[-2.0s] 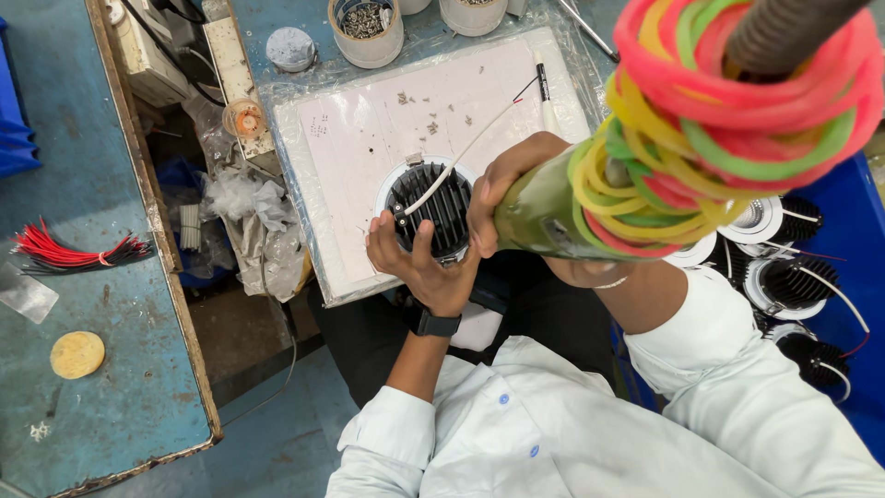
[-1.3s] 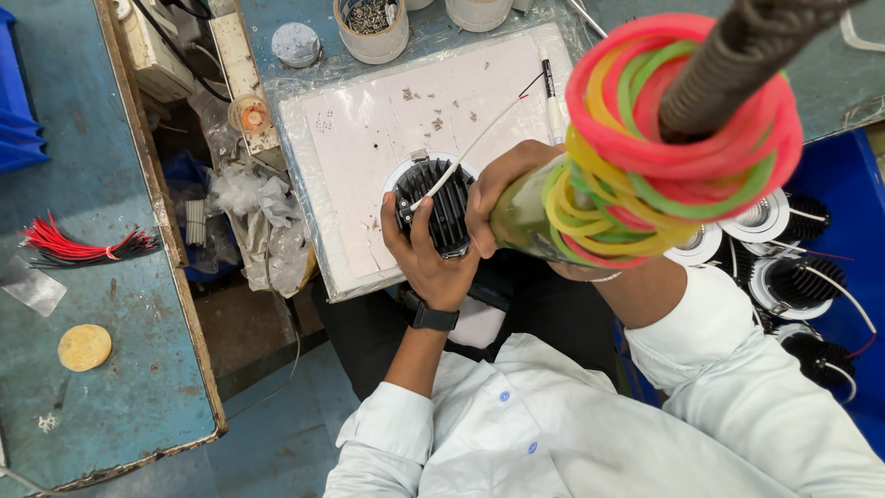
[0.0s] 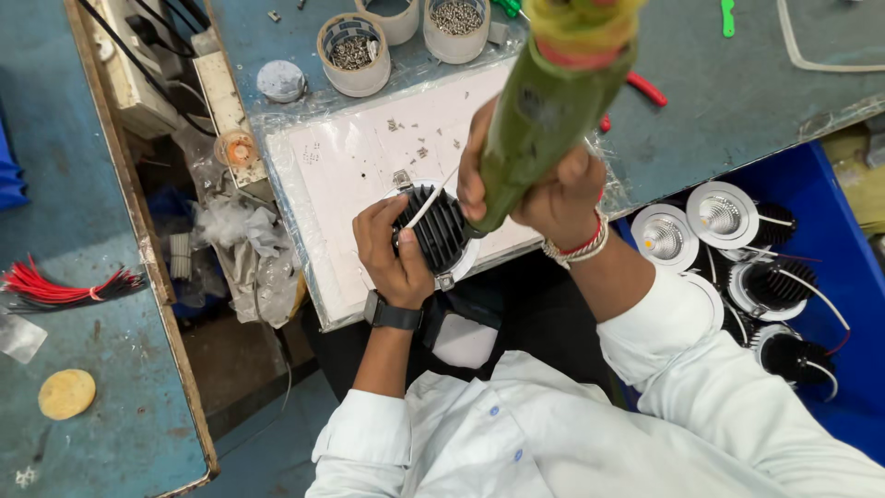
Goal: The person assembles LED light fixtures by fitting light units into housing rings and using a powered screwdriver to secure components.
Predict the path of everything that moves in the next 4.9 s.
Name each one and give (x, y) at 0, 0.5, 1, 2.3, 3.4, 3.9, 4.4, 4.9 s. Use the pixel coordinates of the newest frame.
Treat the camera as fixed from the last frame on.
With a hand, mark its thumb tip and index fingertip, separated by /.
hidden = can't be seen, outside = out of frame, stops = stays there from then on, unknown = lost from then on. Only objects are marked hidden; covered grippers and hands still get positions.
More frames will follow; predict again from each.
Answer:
green powered screwdriver with rubber bands: (553, 104) (556, 115) (602, 201) (572, 24) (435, 168) (409, 185) (405, 210) (401, 222)
LED light fixture with black heatsink and white ring: (433, 231) (434, 239) (431, 241) (409, 253) (409, 253) (409, 253) (409, 273) (414, 277)
left hand: (407, 226)/(404, 197) (410, 227)/(405, 197) (409, 230)/(403, 199) (397, 123)/(387, 126) (435, 287)/(422, 289) (419, 277)/(409, 279) (405, 268)/(400, 265) (398, 273)/(401, 268)
right hand: (583, 163)/(479, 148) (590, 178)/(487, 153) (629, 280)/(513, 217) (604, 68)/(528, 51) (459, 270)/(350, 228) (447, 270)/(346, 230) (437, 261)/(391, 202) (445, 269)/(423, 190)

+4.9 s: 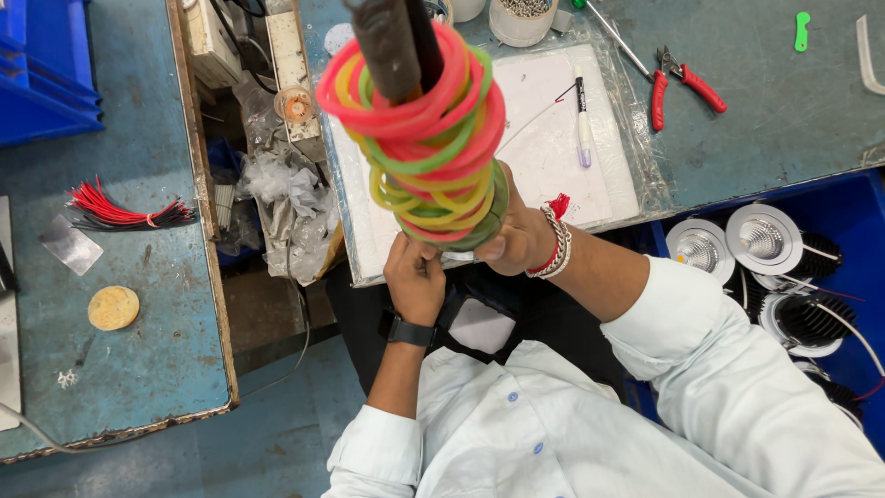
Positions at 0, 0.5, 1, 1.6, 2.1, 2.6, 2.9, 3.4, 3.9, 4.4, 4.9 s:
green powered screwdriver with rubber bands: (445, 194) (460, 184) (480, 156) (492, 151) (494, 141) (492, 11) stops
LED light fixture with black heatsink and white ring: (456, 242) (457, 242) (461, 238) (458, 229) (458, 229) (460, 205) (466, 202) (461, 200) (430, 217) (510, 192) (471, 198)
left hand: (430, 248)/(434, 243) (432, 246)/(434, 237) (445, 246)/(436, 248) (451, 251)/(436, 239) (457, 251)/(436, 234) (463, 259)/(432, 222) (451, 253)/(422, 221) (394, 256)/(407, 230) (402, 210)/(427, 183) (420, 250)/(436, 241) (383, 252)/(397, 241)
right hand: (483, 243)/(474, 162) (493, 243)/(449, 169) (518, 224)/(418, 190) (520, 215)/(429, 180) (516, 212)/(426, 175) (564, 158)/(574, 84) (481, 234)/(497, 146) (457, 246)/(457, 149) (438, 256)/(396, 244) (494, 247)/(509, 145) (458, 235)/(483, 142)

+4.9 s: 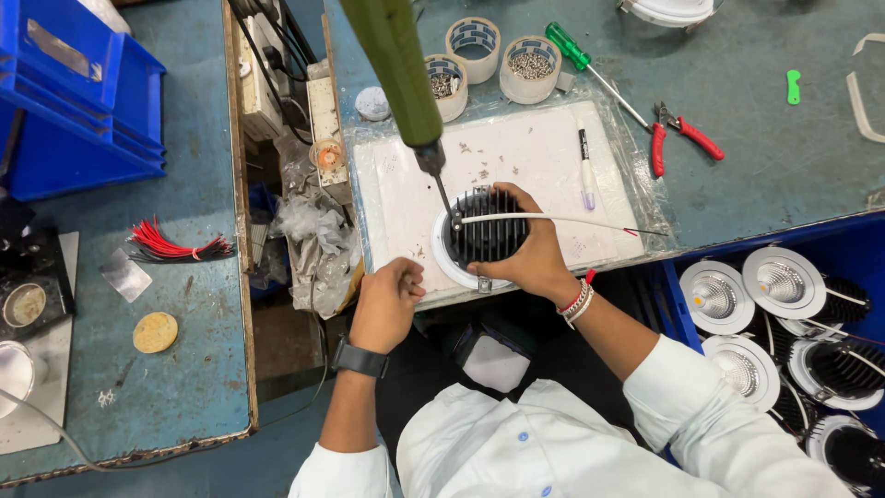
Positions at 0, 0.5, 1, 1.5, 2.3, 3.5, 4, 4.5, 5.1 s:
green powered screwdriver with rubber bands: (391, 55) (391, 55) (391, 55) (391, 55) (391, 55) (391, 55) (391, 55) (365, 56) (403, 120)
LED light fixture with black heatsink and white ring: (484, 235) (468, 244) (464, 245) (464, 245) (470, 252) (480, 273) stops
left hand: (404, 285)/(417, 276) (412, 279)/(422, 282) (413, 311)/(424, 315) (419, 311)/(425, 294) (469, 335)/(471, 332) (418, 243)/(422, 244) (398, 255)/(400, 248) (437, 269)/(436, 262) (488, 267)/(483, 247)
right hand: (473, 269)/(495, 187) (462, 285)/(479, 199) (545, 271)/(531, 217) (472, 47)/outside (502, 265)/(435, 251) (512, 253)/(518, 191) (298, 75)/outside (354, 92)/(385, 47) (479, 155)/(443, 138)

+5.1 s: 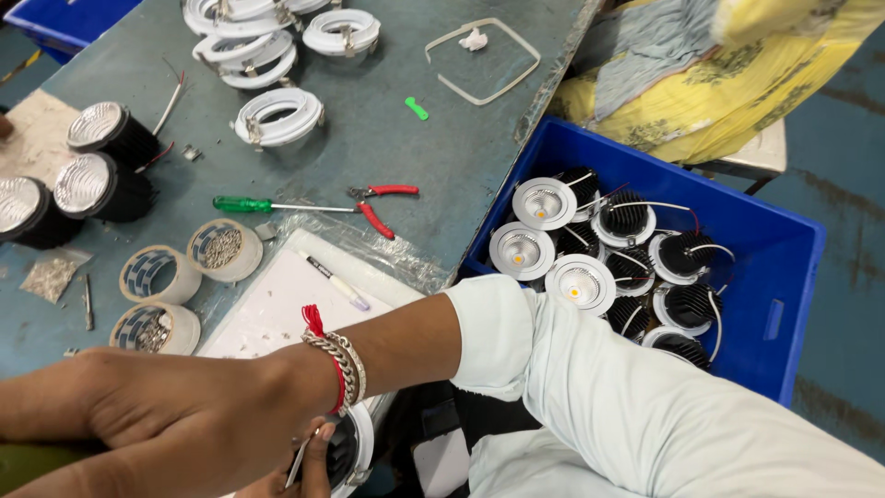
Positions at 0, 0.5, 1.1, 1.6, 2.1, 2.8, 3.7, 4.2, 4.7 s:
green powered screwdriver with rubber bands: (35, 463) outside (92, 307) (153, 307) (193, 290) (182, 307) (224, 317) (215, 335) (212, 332)
LED light fixture with black heatsink and white ring: (339, 445) (339, 445) (325, 430) (334, 433) stops
left hand: (320, 419)/(303, 405) (300, 398)/(289, 394) (343, 445)/(298, 380) (350, 458)/(309, 387) (353, 444)/(312, 393) (350, 448)/(301, 390) (343, 455)/(312, 372) (344, 456)/(314, 400) (343, 459)/(314, 403)
right hand: outside (53, 401)/outside (141, 327)/(94, 357) (191, 331)/(149, 359) (220, 316)/(171, 327) (216, 328)/(163, 329) (270, 339)/(199, 340) (254, 348)/(184, 357) (257, 352)/(177, 339)

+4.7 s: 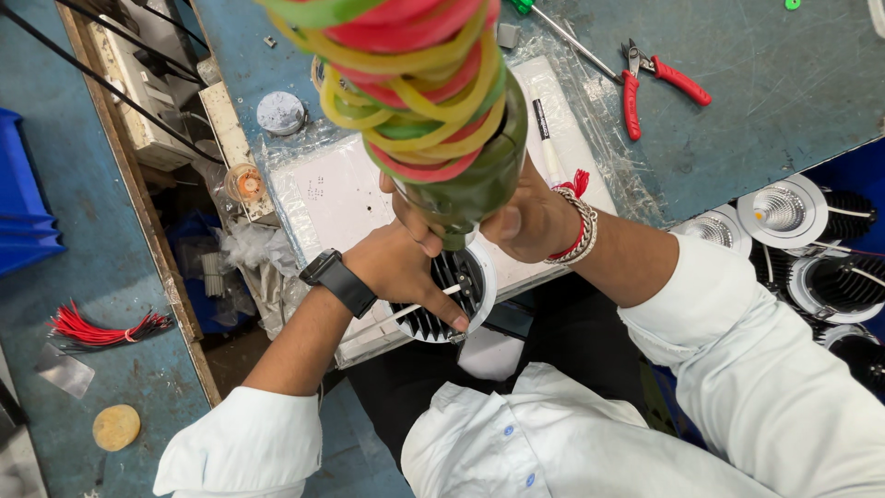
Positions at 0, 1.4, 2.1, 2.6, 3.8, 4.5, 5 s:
green powered screwdriver with rubber bands: (445, 152) (461, 146) (456, 154) (460, 145) (392, 99) (80, 28) hidden
LED light fixture with black heatsink and white ring: (444, 288) (443, 293) (442, 294) (445, 289) (442, 282) (444, 306) (546, 351)
left hand: (458, 329)/(447, 253) (461, 334)/(465, 238) (459, 334)/(459, 243) (461, 325)/(440, 236) (422, 289)/(416, 265) (475, 329)/(395, 293) (543, 392)/(515, 275)
right hand: (509, 229)/(406, 137) (528, 218)/(434, 160) (518, 219)/(425, 172) (531, 209)/(401, 163) (468, 182)/(381, 167) (527, 284)/(510, 220) (593, 314)/(592, 277)

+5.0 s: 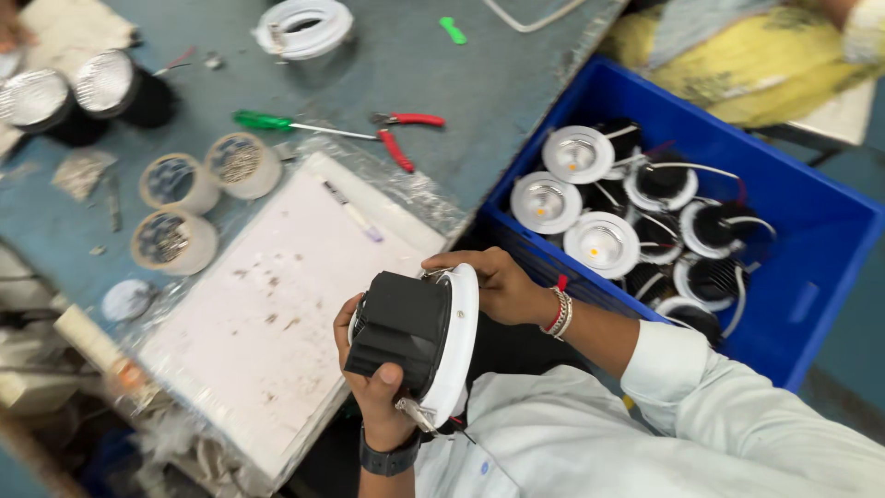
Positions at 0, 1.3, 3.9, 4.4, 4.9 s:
LED light fixture with black heatsink and white ring: (415, 339) (571, 238) (622, 170) stops
left hand: (390, 360)/(364, 296) (555, 264)/(539, 226) unknown
right hand: (447, 293)/(425, 265) (596, 262)/(576, 266) (638, 188)/(627, 188) (623, 186)/(617, 188) (635, 174)/(659, 180)

